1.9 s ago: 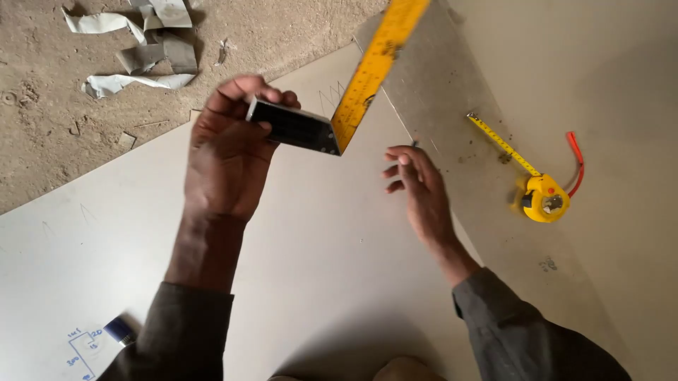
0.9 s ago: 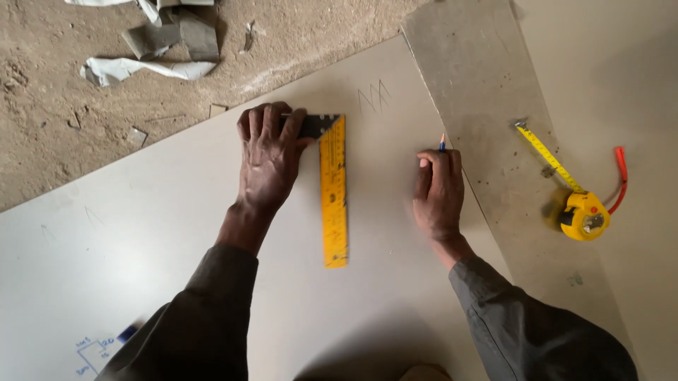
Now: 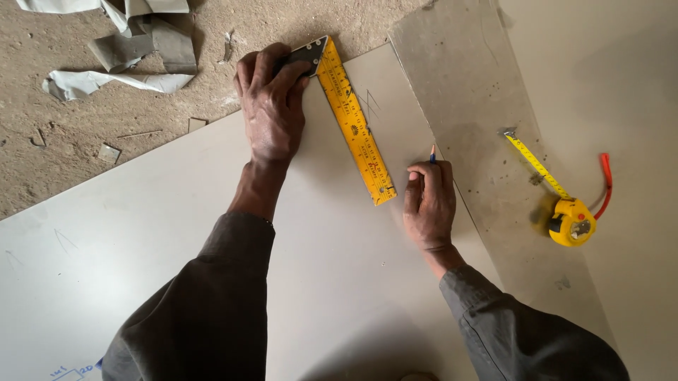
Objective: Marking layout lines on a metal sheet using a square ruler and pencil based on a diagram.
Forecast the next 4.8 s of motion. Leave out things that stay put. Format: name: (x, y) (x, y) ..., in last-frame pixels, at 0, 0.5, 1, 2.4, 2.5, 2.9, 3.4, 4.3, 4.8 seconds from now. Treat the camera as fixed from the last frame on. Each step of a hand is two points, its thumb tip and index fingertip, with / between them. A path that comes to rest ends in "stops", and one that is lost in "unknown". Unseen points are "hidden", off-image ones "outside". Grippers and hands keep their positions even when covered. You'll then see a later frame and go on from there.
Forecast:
yellow try square with black handle: (346, 106) (359, 100) (361, 102) (362, 104) (363, 106) (361, 105) stops
short blue pencil: (433, 159) (432, 157) (437, 157) (435, 160) (434, 168) (400, 106) (384, 100) (385, 98) (389, 95)
left hand: (312, 73)/(309, 66) (325, 65)/(325, 69) (320, 68)/(325, 73) (327, 69)/(327, 74) (326, 68)/(326, 72) (320, 71)/(324, 76) stops
right hand: (419, 178)/(411, 172) (420, 175)/(412, 171) (419, 177)/(415, 169) (420, 178)/(414, 173) (422, 172)/(418, 164) (396, 104)/(387, 101) (380, 98)/(371, 96) (380, 98)/(371, 93) (386, 94)/(378, 90)

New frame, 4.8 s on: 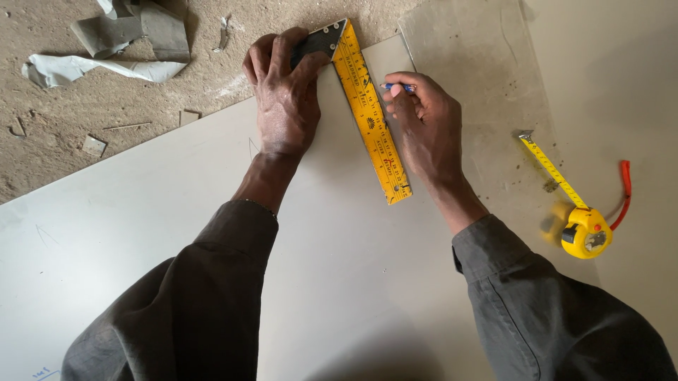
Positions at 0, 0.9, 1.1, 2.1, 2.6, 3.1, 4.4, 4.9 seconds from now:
yellow try square with black handle: (363, 97) (355, 105) (351, 109) (382, 102) (385, 109) (378, 92) (371, 90) (372, 91)
short blue pencil: (399, 88) (437, 125) (438, 126) (414, 133) (428, 141) (382, 123) (376, 121) (376, 119)
left hand: (318, 59)/(326, 65) (305, 76)/(309, 68) (298, 84)/(301, 51) (316, 75)/(336, 68) (329, 78)/(342, 72) (316, 83)/(342, 70) (321, 80)/(339, 75) (322, 81)/(339, 78)
right hand: (397, 86)/(387, 82) (438, 125)/(423, 117) (442, 128)/(424, 119) (403, 155)/(392, 140) (413, 156)/(404, 143) (379, 126)/(370, 120) (376, 123)/(365, 119) (375, 121)/(364, 118)

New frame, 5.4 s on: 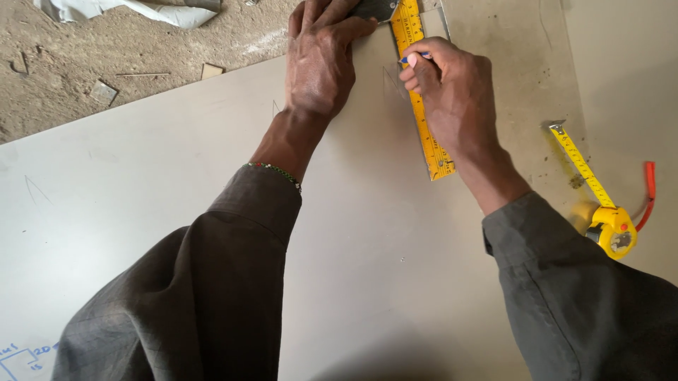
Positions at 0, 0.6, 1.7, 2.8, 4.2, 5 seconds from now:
yellow try square with black handle: (416, 97) (409, 49) (415, 65) (419, 54) (379, 65) (376, 70)
short blue pencil: (415, 57) (411, 73) (423, 127) (488, 173) (478, 173) (409, 50)
left hand: (364, 25)/(375, 26) (357, 31)/(372, 24) (359, 25)/(372, 20) (355, 34)/(357, 7) (341, 15)/(348, 15) (344, 23)/(348, 19)
right hand: (416, 56)/(404, 57) (412, 65)/(408, 77) (430, 120)/(429, 147) (497, 179)/(481, 164) (487, 178)/(473, 167) (406, 47)/(401, 52)

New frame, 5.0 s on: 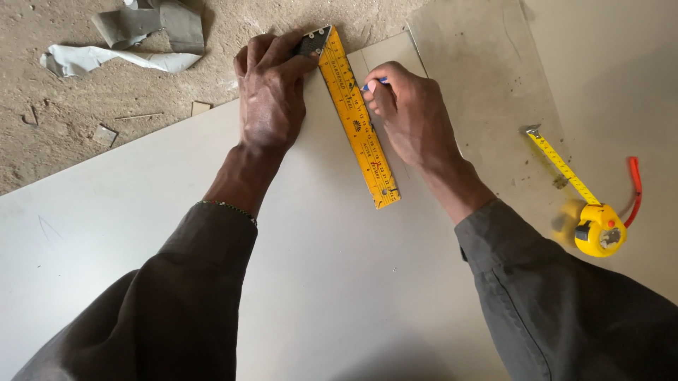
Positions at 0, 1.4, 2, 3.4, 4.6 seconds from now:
yellow try square with black handle: (350, 102) (349, 104) (351, 105) (249, 141) (234, 145)
short blue pencil: (374, 85) (382, 94) (371, 85) (407, 178) (400, 178)
left hand: (316, 64)/(319, 60) (313, 66)/(319, 62) (314, 68)/(322, 61) (201, 106)/(212, 110) (182, 109)/(197, 111)
right hand: (370, 83)/(368, 86) (377, 103)/(376, 118) (370, 84)/(363, 85) (408, 176)/(401, 173) (401, 174)/(397, 175)

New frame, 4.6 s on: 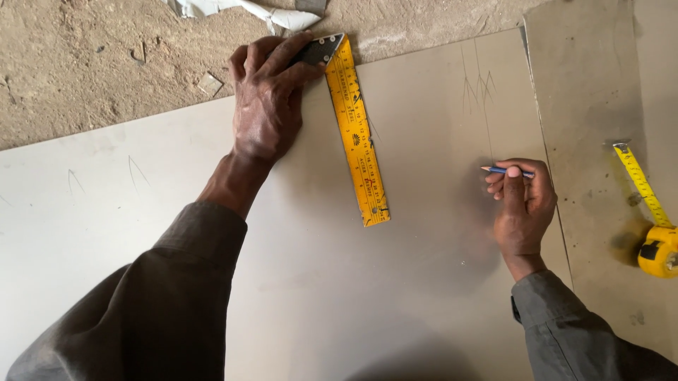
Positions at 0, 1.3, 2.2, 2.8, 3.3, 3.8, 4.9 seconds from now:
yellow try square with black handle: (352, 114) (346, 115) (345, 113) (345, 112) (355, 120) (248, 134) (70, 184)
short blue pencil: (507, 171) (375, 107) (364, 63) (368, 89) (413, 191) (395, 224) (351, 216)
left hand: (314, 69)/(323, 74) (314, 69)/(315, 75) (310, 69)/(315, 73) (308, 68)/(315, 71) (316, 74)/(327, 72) (179, 97)/(196, 94) outside/(5, 135)
right hand: (513, 167)/(501, 169) (368, 107)/(374, 119) (361, 68)/(356, 63) (360, 85)/(359, 89) (417, 189)/(409, 184) (400, 233)/(388, 215) (337, 239)/(336, 229)

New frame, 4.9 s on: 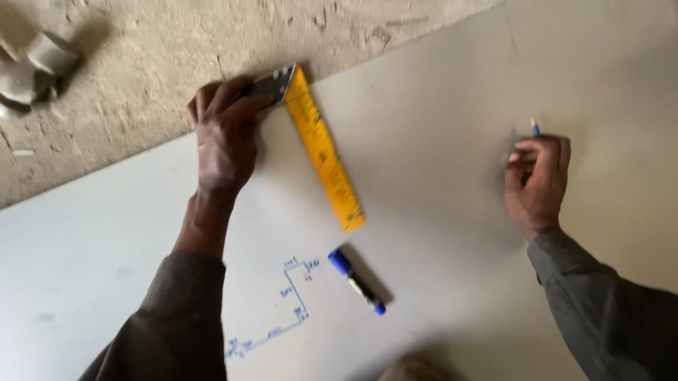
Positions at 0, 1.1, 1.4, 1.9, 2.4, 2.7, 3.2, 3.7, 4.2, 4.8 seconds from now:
yellow try square with black handle: (315, 134) (307, 135) (306, 133) stops
short blue pencil: (536, 132) (369, 132) (330, 129) (315, 123) (313, 121) (310, 108) (316, 121) (311, 120) (312, 102) (309, 101)
left hand: (267, 108)/(272, 99) (264, 105)/(269, 108) (260, 104)/(264, 108) (258, 107)/(265, 106) stops
right hand: (520, 156)/(519, 147) (369, 132)/(361, 129) (330, 129)/(322, 127) (313, 124)/(308, 119) (314, 120)/(306, 118) (309, 111)/(299, 105) (313, 122)/(312, 124) (307, 120)/(308, 117) (309, 104)/(303, 100) (303, 99)/(301, 99)

